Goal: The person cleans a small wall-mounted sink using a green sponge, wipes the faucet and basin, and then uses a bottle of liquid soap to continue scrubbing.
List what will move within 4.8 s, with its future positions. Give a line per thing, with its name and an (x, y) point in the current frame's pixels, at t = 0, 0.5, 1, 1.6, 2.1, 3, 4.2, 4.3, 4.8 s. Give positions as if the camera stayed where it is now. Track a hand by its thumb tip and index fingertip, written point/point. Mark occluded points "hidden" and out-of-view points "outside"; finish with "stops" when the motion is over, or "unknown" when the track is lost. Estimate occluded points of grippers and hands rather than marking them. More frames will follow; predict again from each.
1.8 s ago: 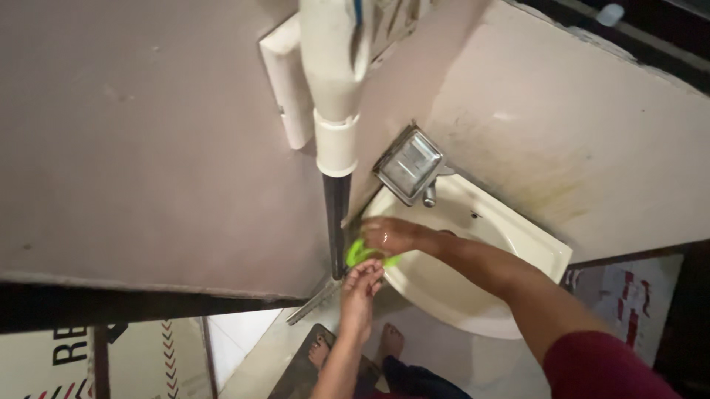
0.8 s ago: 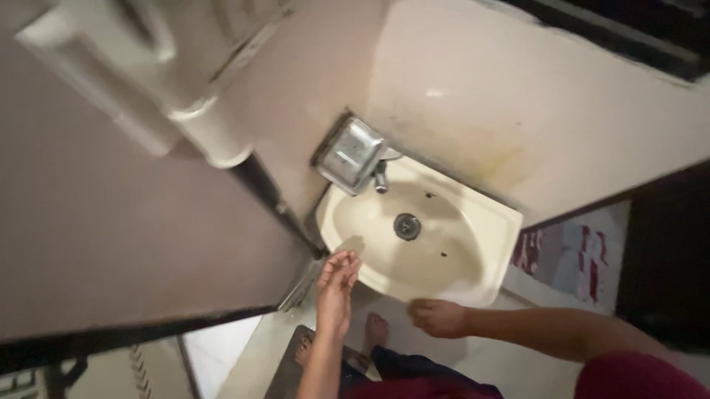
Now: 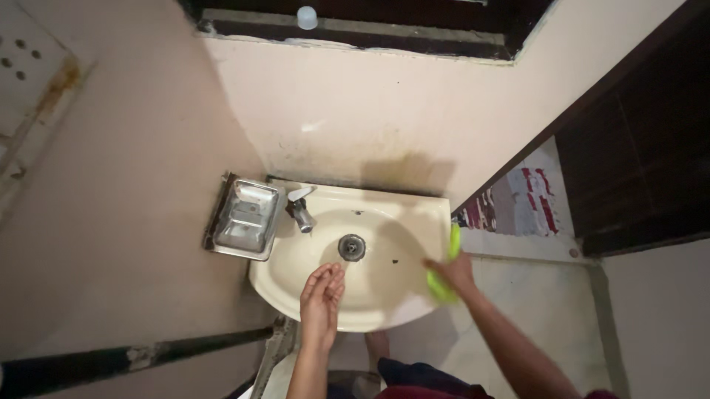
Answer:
green scrubbing sponge: (444, 272) (437, 262) (425, 289) (321, 240) (315, 227) (357, 245) (366, 245) stops
chrome faucet handle: (300, 194) (300, 194) (300, 194) (300, 194) (300, 194) (300, 194) (292, 176) stops
left hand: (326, 275)/(329, 266) (334, 268)/(337, 260) (323, 262)/(327, 255) (284, 275)/(287, 269) (282, 274)/(282, 268) (291, 247)/(296, 246) (304, 209)/(309, 213) (307, 211)/(312, 215) (317, 217)/(318, 220)
right hand: (424, 263)/(439, 254) (414, 251)/(433, 238) (407, 297)/(439, 270) (324, 242)/(312, 233) (321, 221)/(301, 219) (341, 229)/(336, 229) (302, 176)/(309, 179) (297, 165)/(298, 167) (321, 183)/(320, 185)

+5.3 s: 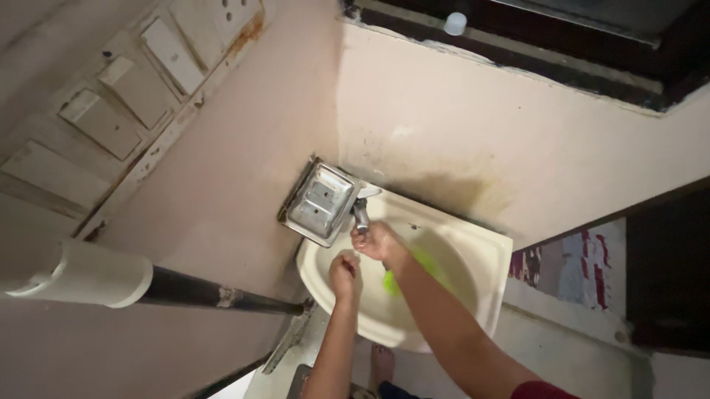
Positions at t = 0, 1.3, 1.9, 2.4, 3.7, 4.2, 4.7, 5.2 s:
green scrubbing sponge: (413, 270) (350, 238) (354, 230) (352, 235) (381, 271) (391, 281) (402, 293) (415, 305)
left hand: (340, 251)/(346, 252) (336, 251)/(337, 249) (362, 235)/(361, 234) (336, 221)/(355, 220) (362, 243)/(394, 244) (389, 204)/(399, 208) (397, 262)/(415, 251) (374, 269)/(420, 273)
right hand: (363, 224)/(360, 227) (354, 234)/(360, 220) (363, 227)/(362, 221) (356, 228)/(353, 226) (371, 274)/(374, 256) (396, 235)/(401, 234) (404, 294)/(406, 295) (403, 300)/(407, 281)

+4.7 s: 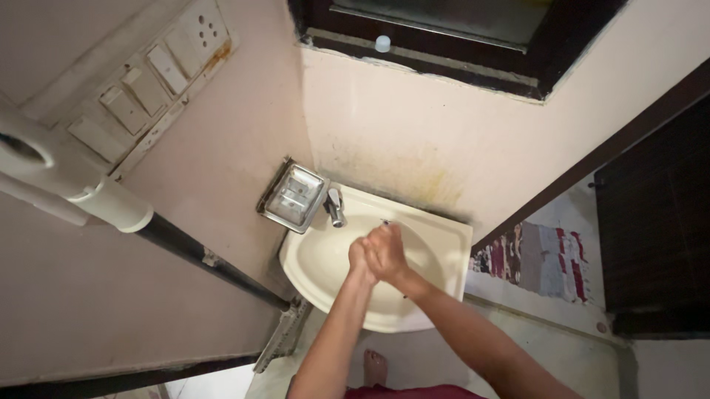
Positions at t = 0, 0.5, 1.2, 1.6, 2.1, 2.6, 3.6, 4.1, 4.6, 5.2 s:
green scrubbing sponge: (366, 247) (375, 252) (375, 257) (374, 262) (305, 300) outside (106, 304) (69, 224) outside outside
left hand: (365, 231)/(380, 221) (344, 233)/(383, 236) (343, 267)/(349, 272) (342, 268)/(350, 265) (283, 296)/(292, 281) outside/(142, 376) (69, 296)/(90, 282) (64, 209)/(97, 201) (28, 125)/(88, 123) (100, 171)/(133, 177)
right hand: (365, 241)/(366, 243) (367, 254)/(372, 240) (371, 263)/(370, 247) (367, 263)/(368, 247) (316, 285)/(298, 278) (159, 398)/(152, 371) (145, 320)/(151, 296) (65, 255)/(69, 221) outside outside

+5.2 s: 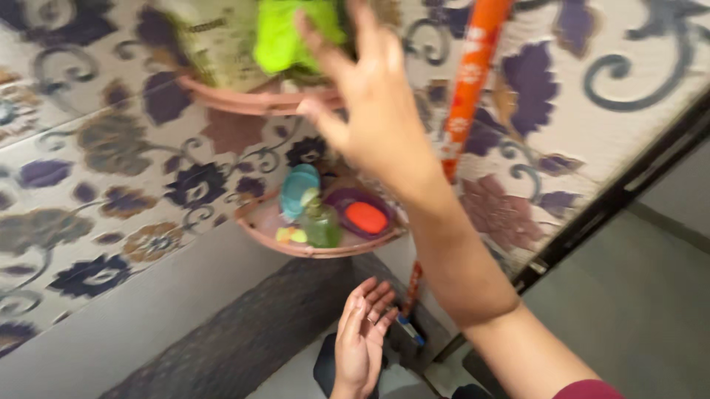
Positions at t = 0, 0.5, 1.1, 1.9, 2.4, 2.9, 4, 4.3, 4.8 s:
chrome faucet handle: (412, 190) (412, 190) (412, 190) (412, 190) (412, 190) (412, 190) (390, 179) (386, 178) (376, 179)
left hand: (357, 300)/(373, 281) (505, 364)/(518, 370) (657, 327)/(663, 335) (536, 246)/(537, 249) (516, 229)/(511, 229) (526, 232)/(517, 231) (490, 332)/(486, 335) (499, 286)/(496, 290) (453, 216)/(448, 217)
right hand: (306, 113)/(307, 33) outside/(586, 393) outside (534, 217)/(524, 217) (492, 218)/(494, 214) (488, 217)/(484, 217) (390, 189)/(389, 184) (386, 185)/(383, 180) (391, 201)/(392, 204)

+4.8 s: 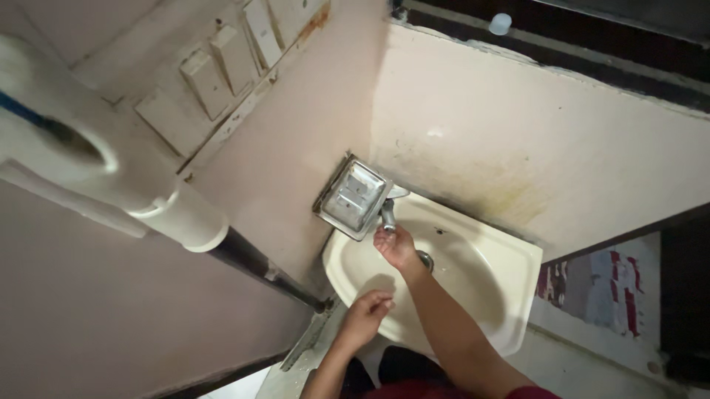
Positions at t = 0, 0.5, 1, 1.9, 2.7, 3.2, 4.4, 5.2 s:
left hand: (387, 303)/(389, 298) (356, 256)/(376, 249) (351, 232)/(363, 224) (350, 235)/(365, 232) (350, 236)/(362, 231) (347, 239)/(360, 232) (349, 239)/(358, 243) (349, 244)/(359, 246)
right hand: (392, 225)/(386, 228) (408, 202)/(400, 208) (392, 188)/(391, 190) (396, 195)/(391, 200) (361, 226)/(344, 202) (416, 227)/(408, 231) (366, 211)/(369, 204) (349, 216)/(349, 181)

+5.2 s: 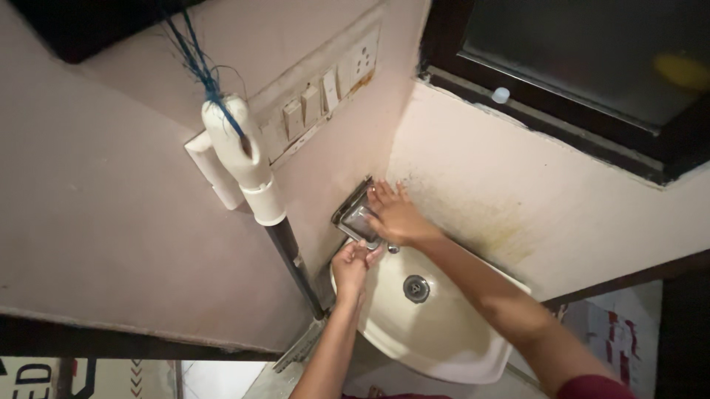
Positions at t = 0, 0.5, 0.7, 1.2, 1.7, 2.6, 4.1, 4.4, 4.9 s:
right hand: (368, 218)/(373, 190) (370, 243)/(361, 229) (382, 226)/(376, 215) (410, 248)/(403, 250) (386, 244)/(383, 243) (414, 194)/(407, 190) (404, 209)/(403, 207) (403, 210)/(403, 208) (376, 237)/(368, 228)

